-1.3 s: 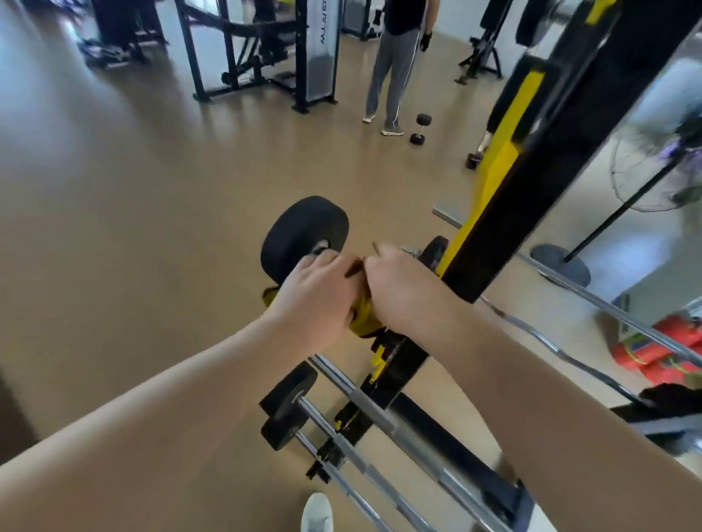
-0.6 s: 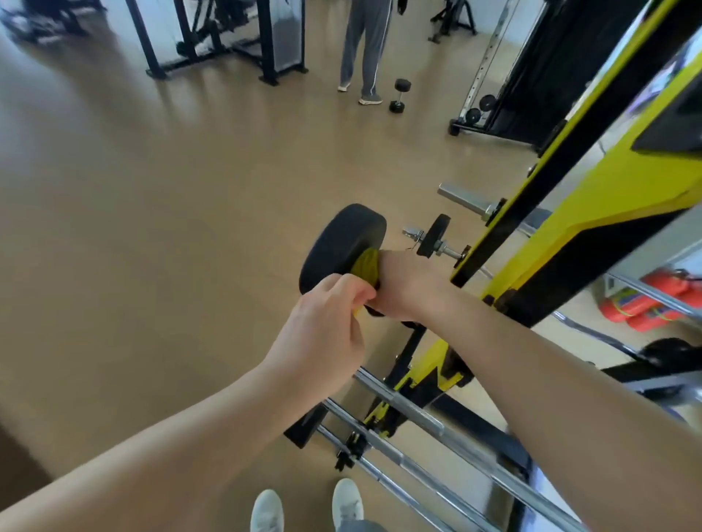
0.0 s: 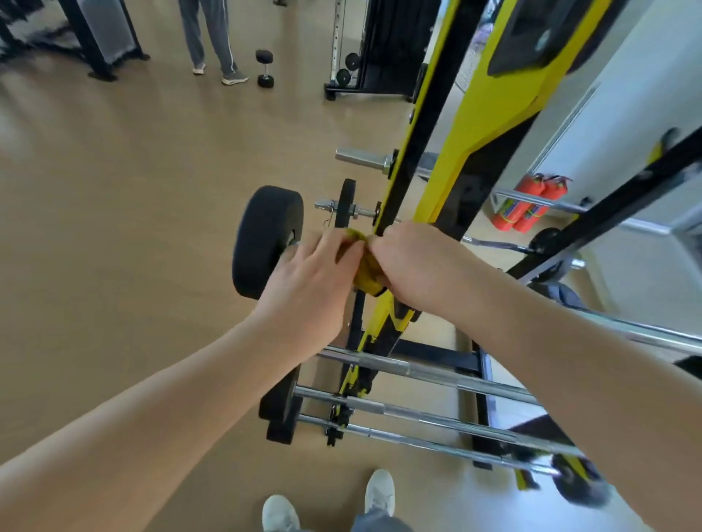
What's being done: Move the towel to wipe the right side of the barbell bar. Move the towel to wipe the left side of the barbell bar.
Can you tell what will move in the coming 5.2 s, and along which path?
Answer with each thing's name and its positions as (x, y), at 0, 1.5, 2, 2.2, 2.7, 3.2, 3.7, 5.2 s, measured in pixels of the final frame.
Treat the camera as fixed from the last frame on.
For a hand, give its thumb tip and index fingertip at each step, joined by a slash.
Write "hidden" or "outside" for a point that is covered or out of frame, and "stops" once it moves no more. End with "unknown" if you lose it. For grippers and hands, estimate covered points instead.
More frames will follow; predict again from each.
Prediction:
yellow towel with black trim: (364, 267) (357, 293) (345, 295) (354, 273) (351, 304) (362, 277) (317, 326) (336, 351)
left hand: (346, 290)/(360, 243) (387, 277)/(377, 264) (382, 276)/(359, 273) (383, 293)/(392, 257) (392, 291)/(370, 285) (360, 290)/(379, 245) (340, 319)/(325, 256) (315, 358)/(321, 339)
right hand: (375, 268)/(373, 259) (420, 285)/(402, 241) (415, 285)/(396, 242) (417, 290)/(411, 264) (419, 289)/(419, 276) (421, 281)/(403, 273) (313, 320)/(315, 272) (386, 362)/(377, 353)

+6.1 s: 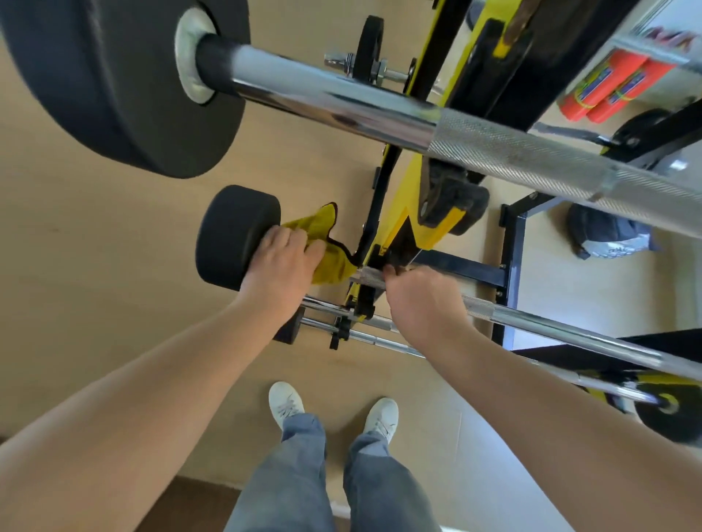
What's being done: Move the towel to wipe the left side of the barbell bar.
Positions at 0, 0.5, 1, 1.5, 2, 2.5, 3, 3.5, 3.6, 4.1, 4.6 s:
yellow towel with black trim: (325, 250) (338, 264) (366, 275) (386, 279) (446, 294) (460, 308) (456, 317) (508, 315) (516, 318) (508, 316) (463, 307)
left hand: (296, 282)/(314, 247) (312, 290)/(323, 254) (342, 288)/(350, 261) (402, 321)/(407, 291) (436, 296)/(428, 274) (450, 332)/(460, 306) (423, 299)/(430, 281) (423, 278)/(427, 278) (422, 282)/(424, 282) (431, 290)/(432, 290) (446, 302)/(443, 295)
right hand: (400, 286)/(391, 267) (402, 291)/(393, 268) (400, 287)/(389, 258) (415, 280)/(409, 268) (502, 269)/(496, 259) (524, 284)/(518, 273) (443, 304)/(452, 293) (449, 296)/(448, 297) (443, 300)/(441, 298) (442, 305)/(444, 290) (480, 310)/(484, 313)

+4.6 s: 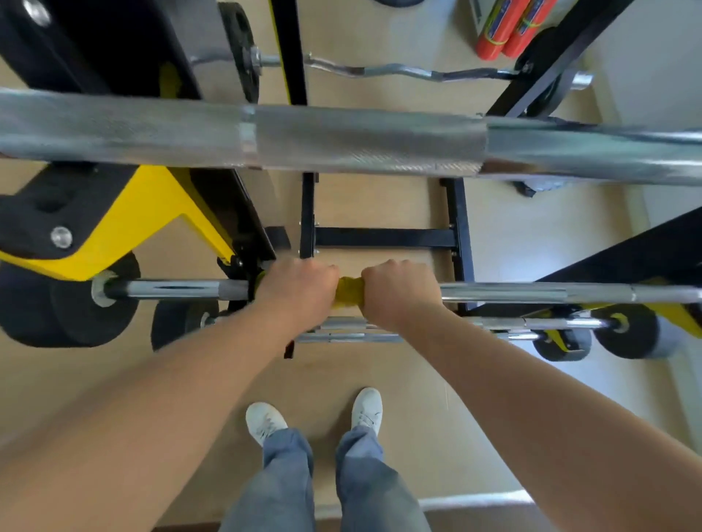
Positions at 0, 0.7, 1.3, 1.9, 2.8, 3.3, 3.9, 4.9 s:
yellow towel with black trim: (349, 291) (344, 292) (361, 290) (455, 289) (633, 301) (598, 293) (622, 299) (636, 296)
left hand: (329, 291)/(325, 284) (321, 292)/(309, 284) (343, 296)/(326, 271) (439, 292)/(439, 274) (594, 294)/(609, 270) (561, 296)/(586, 264) (604, 298)/(612, 273) (644, 277)/(615, 272)
right hand: (366, 290)/(373, 291) (374, 292)/(375, 285) (394, 289)/(399, 284) (482, 300)/(478, 284) (649, 315)/(661, 274) (637, 301)/(637, 272) (628, 310)/(638, 265) (679, 296)/(666, 283)

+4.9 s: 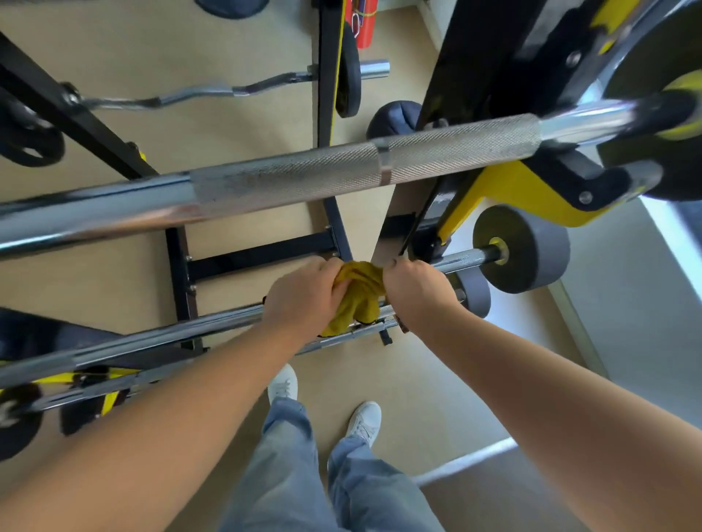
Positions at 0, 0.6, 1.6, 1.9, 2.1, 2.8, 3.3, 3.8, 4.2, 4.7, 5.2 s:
yellow towel with black trim: (354, 294) (352, 288) (360, 295) (351, 319) (375, 288) (419, 279) (413, 290) (490, 260) (483, 236) (486, 239) (470, 257)
left hand: (349, 276)/(340, 274) (359, 316)/(336, 279) (337, 291)/(338, 285) (374, 312)/(359, 302) (363, 310)/(358, 275) (404, 280)/(396, 272) (409, 281)/(393, 281) (505, 282)/(489, 279) (482, 260)/(481, 247) (480, 263)/(479, 245) (473, 262)/(473, 247)
right hand: (403, 281)/(398, 269) (403, 285)/(397, 265) (393, 283)/(388, 264) (389, 293)/(385, 262) (420, 279)/(418, 261) (437, 278)/(434, 269) (449, 261)/(446, 260) (510, 269)/(506, 227) (524, 279)/(540, 210) (526, 284)/(540, 208) (523, 281)/(533, 210)

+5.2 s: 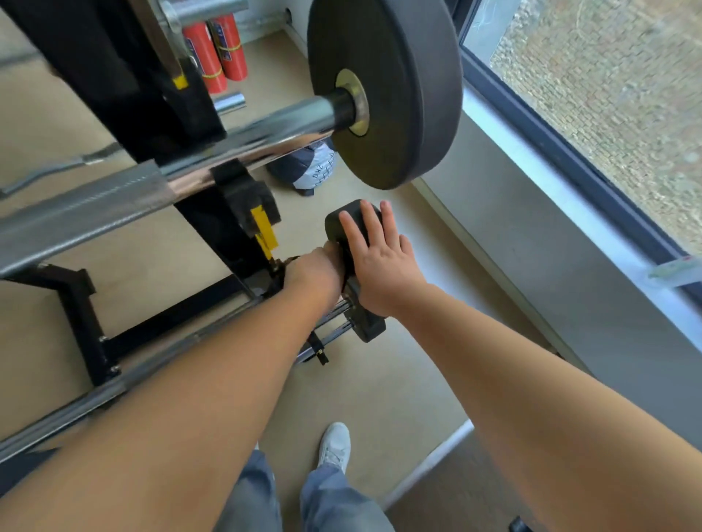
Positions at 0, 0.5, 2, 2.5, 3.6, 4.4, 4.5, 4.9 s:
yellow towel with black trim: (312, 271) (285, 301) (189, 378) (155, 381) outside outside outside outside
left hand: (327, 272)/(327, 256) (265, 331)/(277, 307) (199, 366)/(193, 359) (148, 360)/(139, 357) outside outside outside outside
right hand: (366, 280)/(345, 212) (327, 296)/(299, 267) (215, 360)/(184, 318) (165, 358)/(147, 343) outside outside outside outside

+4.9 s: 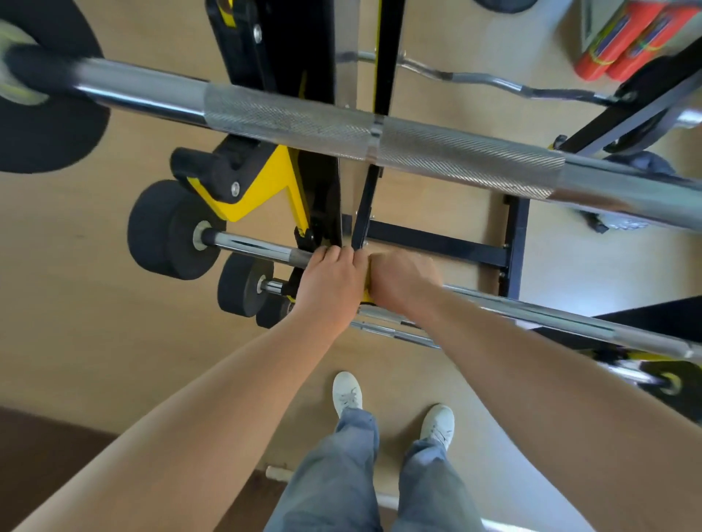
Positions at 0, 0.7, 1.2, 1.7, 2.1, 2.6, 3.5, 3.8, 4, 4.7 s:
yellow towel with black trim: (367, 287) (378, 279) (383, 290) (382, 293) (368, 278) (326, 264) (382, 277) (284, 254) (251, 258) (260, 255)
left hand: (356, 283)/(356, 258) (351, 287)/(356, 257) (356, 288)/(357, 257) (356, 286)/(357, 259) (350, 280)/(356, 248) (311, 279)/(307, 261) (368, 284)/(378, 254) (273, 263)/(271, 234) (246, 270)/(242, 239) (258, 248)/(251, 245)
right hand: (378, 278)/(378, 280) (400, 287)/(400, 283) (377, 308)/(385, 297) (378, 308)/(384, 302) (377, 285)/(374, 262) (335, 284)/(315, 247) (391, 284)/(389, 277) (286, 272)/(286, 247) (259, 278)/(250, 272) (275, 278)/(272, 280)

